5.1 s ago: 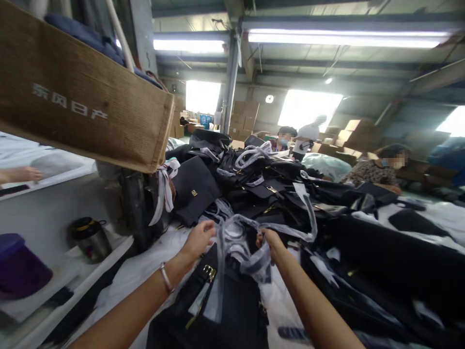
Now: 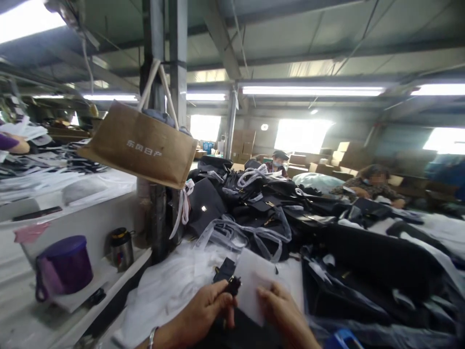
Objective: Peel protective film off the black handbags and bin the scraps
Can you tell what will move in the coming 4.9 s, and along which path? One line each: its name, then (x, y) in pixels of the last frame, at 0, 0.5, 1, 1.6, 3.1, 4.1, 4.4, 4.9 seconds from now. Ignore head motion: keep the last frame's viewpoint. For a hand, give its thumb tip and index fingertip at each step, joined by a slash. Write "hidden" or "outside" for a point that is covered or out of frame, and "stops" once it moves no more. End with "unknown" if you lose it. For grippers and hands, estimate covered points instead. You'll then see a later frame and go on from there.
black handbag with plastic-wrapped straps: (236, 320) (256, 291) (256, 293) (242, 302) (234, 316) (238, 313) (240, 314) (244, 309)
small white wrapping sheet: (254, 284) (238, 270) (229, 283) (218, 271) (221, 275) (224, 274) stops
left hand: (233, 291)/(239, 308) (233, 282)/(238, 260) (231, 257)/(236, 259) (220, 252)/(223, 249) (224, 273)/(230, 266) (225, 272)/(234, 272) (227, 270)/(234, 272) (227, 269)/(235, 277)
right hand: (257, 291)/(254, 283) (231, 290)/(235, 288) (226, 284)/(223, 273) (222, 274)/(220, 262) (224, 252)/(226, 253) (226, 254)/(232, 258) (230, 253)/(232, 256) (231, 269)/(228, 260)

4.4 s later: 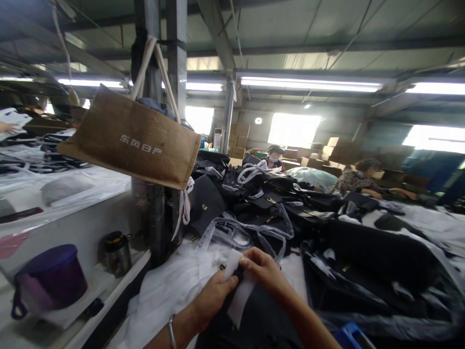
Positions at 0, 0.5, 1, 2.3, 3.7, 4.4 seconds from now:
black handbag with plastic-wrapped straps: (253, 320) (257, 316) (257, 315) (254, 317) (267, 331) (254, 328)
small white wrapping sheet: (238, 281) (238, 279) (236, 274) (240, 280) (247, 285) (238, 292)
left hand: (241, 277)/(248, 278) (242, 277)/(249, 284) (242, 278)/(248, 288) (246, 284)/(248, 285) (246, 292)/(244, 264) (249, 277)/(254, 284)
right hand: (243, 259)/(244, 262) (248, 278)/(242, 267) (240, 266)/(245, 270) (247, 273)/(247, 267) (255, 269)/(249, 265) (250, 268)/(245, 264)

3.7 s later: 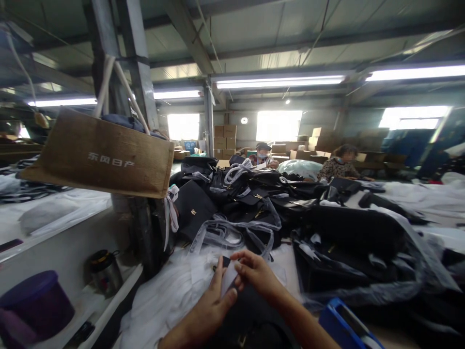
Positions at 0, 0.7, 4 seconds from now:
black handbag with plastic-wrapped straps: (248, 318) (234, 317) (245, 301)
small white wrapping sheet: (230, 278) (219, 286) (224, 278)
left hand: (229, 285)/(227, 259) (229, 270)/(235, 276) (234, 273)/(234, 278)

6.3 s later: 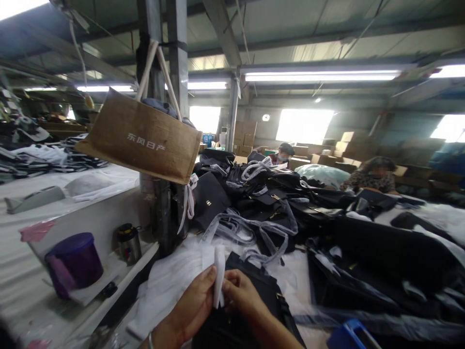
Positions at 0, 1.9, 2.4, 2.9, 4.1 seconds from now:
black handbag with plastic-wrapped straps: (251, 305) hidden (258, 330) (243, 318) (244, 307)
small white wrapping sheet: (219, 275) hidden (230, 279) (231, 278) (226, 275)

